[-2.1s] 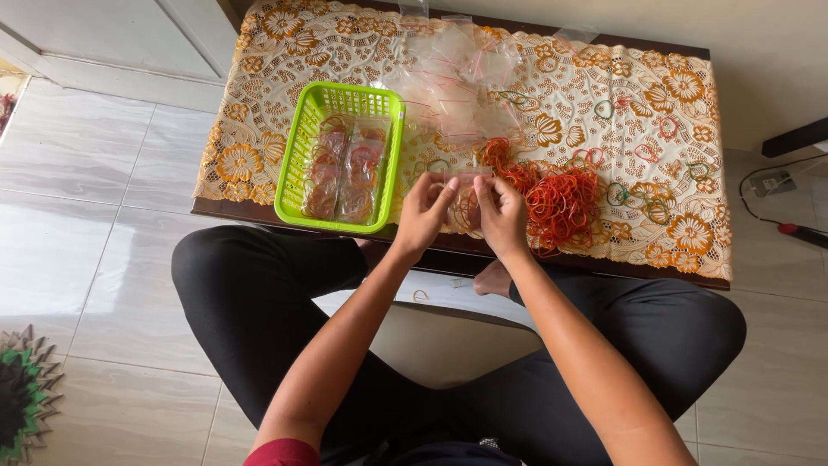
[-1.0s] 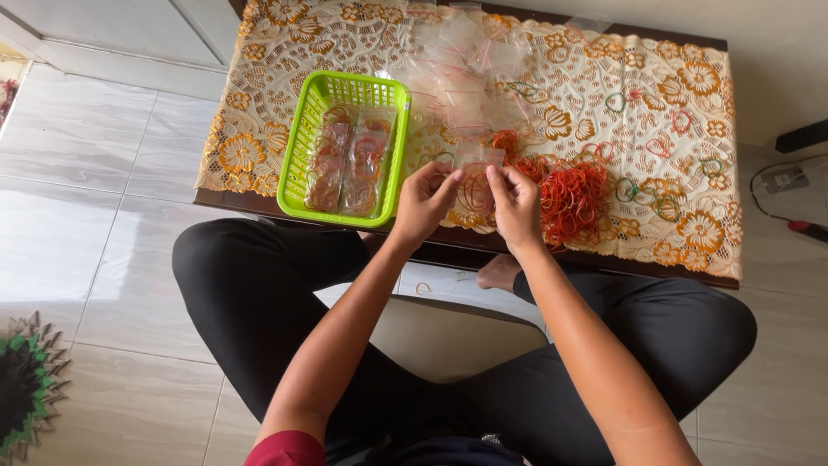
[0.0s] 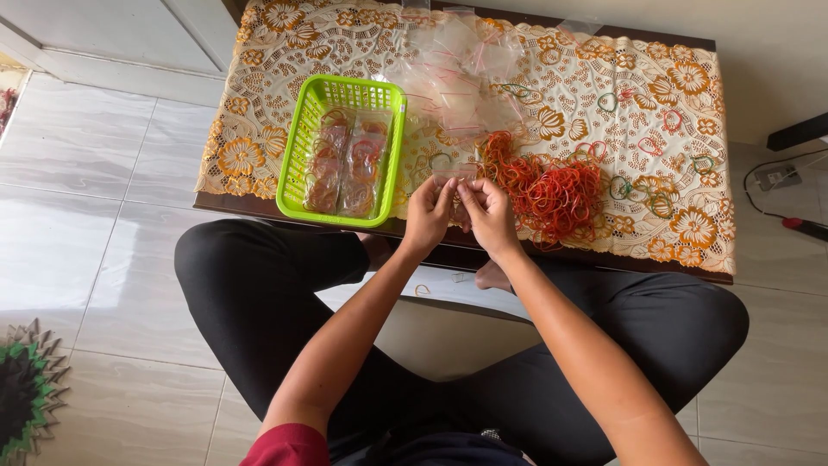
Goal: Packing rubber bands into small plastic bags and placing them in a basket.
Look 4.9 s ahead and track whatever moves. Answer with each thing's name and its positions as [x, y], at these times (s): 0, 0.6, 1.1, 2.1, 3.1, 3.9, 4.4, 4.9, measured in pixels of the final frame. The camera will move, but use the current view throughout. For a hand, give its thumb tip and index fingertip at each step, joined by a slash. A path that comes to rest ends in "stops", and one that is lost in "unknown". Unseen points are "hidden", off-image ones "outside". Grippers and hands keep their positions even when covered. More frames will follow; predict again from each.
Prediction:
small plastic bag filled with rubber bands: [459, 199] [459, 198] [459, 197] [467, 197] [466, 194] [362, 195] [361, 193] [367, 189]
left hand: [461, 181]/[467, 190] [454, 181]/[463, 188] [447, 174]/[457, 189] [454, 176]/[464, 185] [449, 186]/[449, 192] [340, 192]/[338, 191] [349, 189]/[343, 176] [361, 185]/[357, 172]
right hand: [459, 187]/[457, 193] [460, 188]/[459, 194] [465, 185]/[463, 194] [479, 169]/[474, 178] [482, 169]/[476, 171] [380, 171]/[383, 172] [371, 172]/[372, 173] [369, 170]/[379, 174]

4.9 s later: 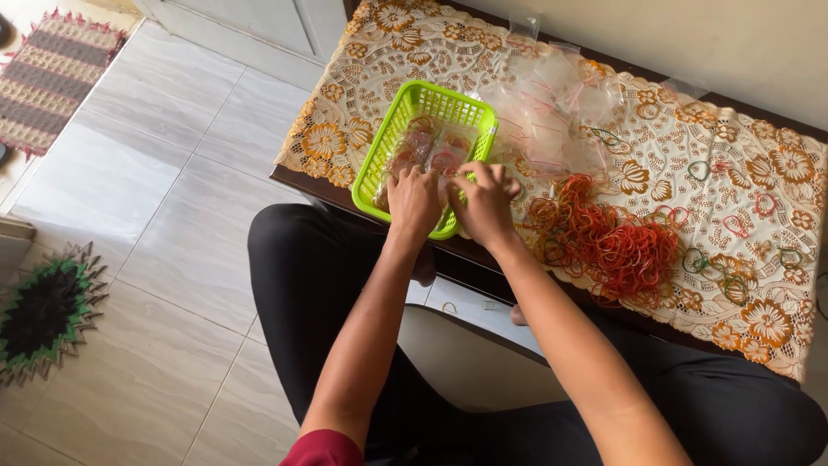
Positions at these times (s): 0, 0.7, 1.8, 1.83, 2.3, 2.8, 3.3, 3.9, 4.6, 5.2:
small clear zip bag: hidden [538, 151] [545, 163] [546, 163] [533, 165] [536, 167] [544, 174] [539, 176] [549, 191] [543, 198]
left hand: [435, 195]/[435, 182] [535, 167]/[517, 166] [524, 169]/[523, 172] [524, 170]/[523, 173] [522, 187]/[521, 191] [532, 185]/[529, 187] [532, 199]/[531, 202] [533, 202]/[524, 215] [549, 212]/[541, 213] [534, 215]/[530, 217]
right hand: [449, 184]/[456, 189] [552, 169]/[560, 168] [567, 177]/[569, 174] [565, 179]/[567, 174] [543, 187]/[551, 162] [553, 162]/[555, 156] [556, 193]/[547, 195] [556, 196]/[550, 199] [550, 199]/[545, 205] [537, 205]/[536, 211]

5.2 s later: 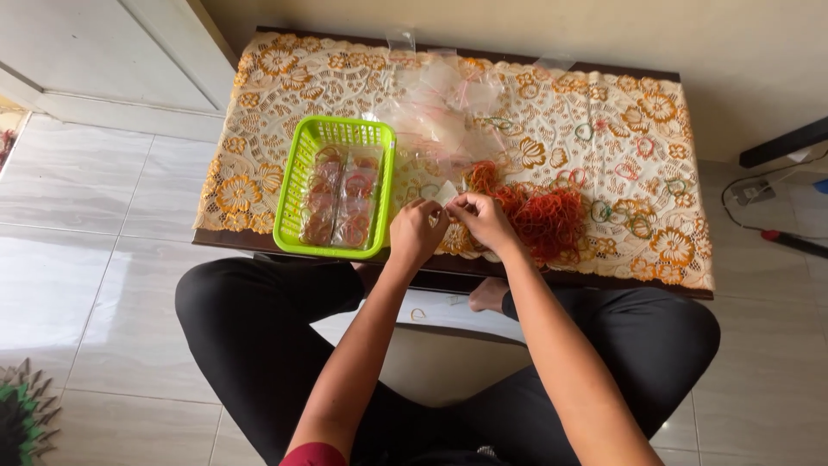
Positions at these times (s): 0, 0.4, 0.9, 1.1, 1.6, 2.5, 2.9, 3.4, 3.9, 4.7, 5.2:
small clear zip bag: [445, 197] [446, 200] [441, 194] [438, 189] [442, 190] [445, 203] [444, 204] [442, 203] [442, 203] [443, 206] [465, 200]
right hand: [442, 204]/[444, 209] [439, 209]/[443, 211] [444, 205]/[447, 214] [450, 205]/[451, 213] [456, 203]/[452, 205] [444, 211]/[443, 214] [444, 214]/[446, 213] [442, 212]/[450, 208] [443, 213]/[445, 211] [453, 212]/[444, 207] [481, 200]/[468, 195]

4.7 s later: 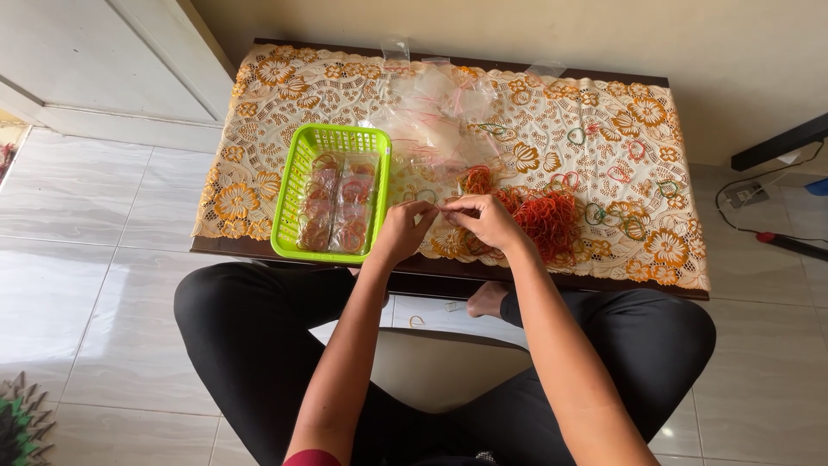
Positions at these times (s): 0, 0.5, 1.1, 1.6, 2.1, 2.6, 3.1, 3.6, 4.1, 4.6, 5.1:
small clear zip bag: [439, 210] [460, 204] [459, 202] [441, 204] [446, 203] [443, 206] [441, 206] [441, 218] [438, 211] [430, 212] [429, 212]
left hand: [435, 212]/[438, 213] [428, 217]/[429, 214] [426, 205]/[429, 201] [422, 202]/[425, 200] [428, 211]/[426, 191] [418, 197]/[425, 201] [435, 204]/[418, 185] [454, 238]/[446, 203] [449, 224]/[435, 199] [449, 225]/[434, 195] [447, 225]/[430, 194]
right hand: [448, 215]/[440, 211] [476, 203]/[463, 199] [461, 207]/[465, 200] [450, 210]/[453, 197] [464, 206]/[462, 193] [460, 213]/[455, 190] [461, 214]/[457, 192] [446, 223]/[443, 205] [465, 197]/[463, 197] [468, 224]/[468, 226] [467, 221]/[468, 221]

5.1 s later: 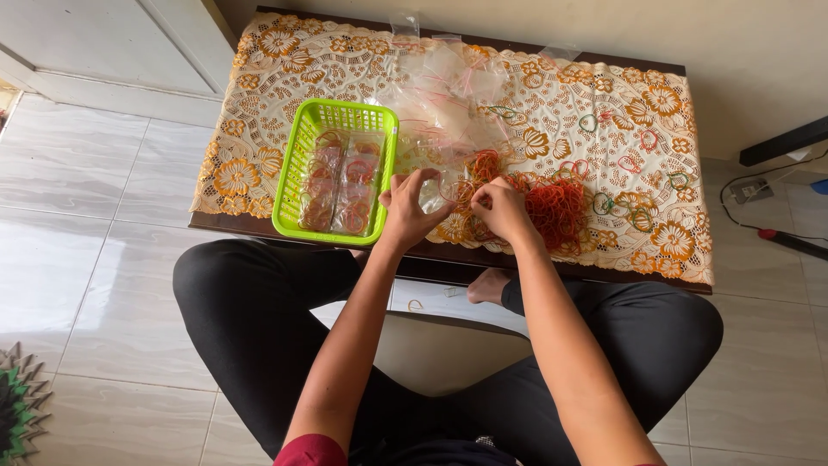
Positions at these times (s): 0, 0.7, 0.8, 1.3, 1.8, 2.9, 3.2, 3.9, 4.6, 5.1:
red rubber band: hidden hidden hidden hidden hidden [478, 187] [488, 174] [456, 181] [442, 183] [441, 186]
right hand: [473, 205]/[474, 205] [491, 177]/[493, 171] [491, 175]/[493, 170] [475, 173]/[477, 168] [469, 174]/[467, 174] [475, 185]/[475, 187] [490, 169]/[485, 169] [466, 177]/[462, 181] [477, 182]/[475, 182] [484, 196]/[488, 193]

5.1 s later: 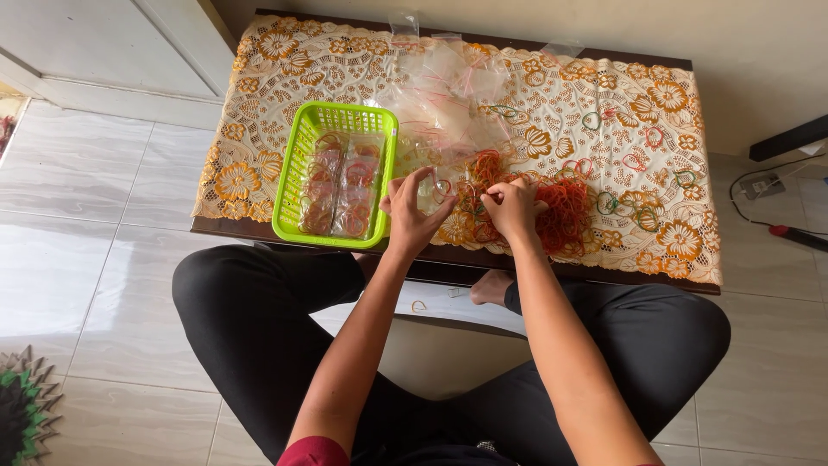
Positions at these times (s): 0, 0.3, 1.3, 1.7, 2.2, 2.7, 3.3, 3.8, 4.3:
right hand: [485, 197]/[489, 194] [486, 197]/[490, 195] [487, 190]/[494, 191] [490, 193]/[494, 193] [496, 195]/[495, 193] [497, 191]/[498, 191] [497, 193]/[500, 198] [493, 200]/[496, 194] [509, 188]/[507, 184]

